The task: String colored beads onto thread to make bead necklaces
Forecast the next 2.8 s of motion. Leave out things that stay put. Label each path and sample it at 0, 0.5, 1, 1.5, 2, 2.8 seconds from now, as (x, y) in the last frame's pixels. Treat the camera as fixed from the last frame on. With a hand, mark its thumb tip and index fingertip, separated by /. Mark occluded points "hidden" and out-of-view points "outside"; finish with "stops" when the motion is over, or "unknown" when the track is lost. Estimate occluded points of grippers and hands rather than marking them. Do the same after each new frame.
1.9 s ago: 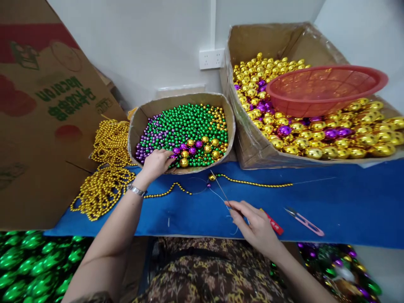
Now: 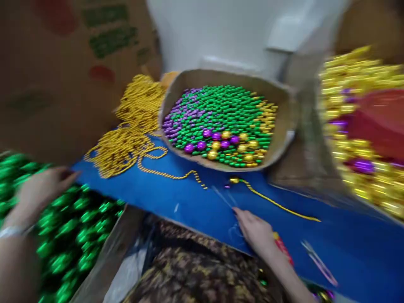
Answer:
red plastic basket: (383, 123) (383, 123) outside (178, 124) hidden outside
thin white beading thread: (231, 207) (238, 222) stops
right hand: (242, 218)/(235, 209) (369, 184)/(368, 163) outside (201, 204)/(184, 203) (148, 229)/(109, 245) (134, 234)/(112, 240)

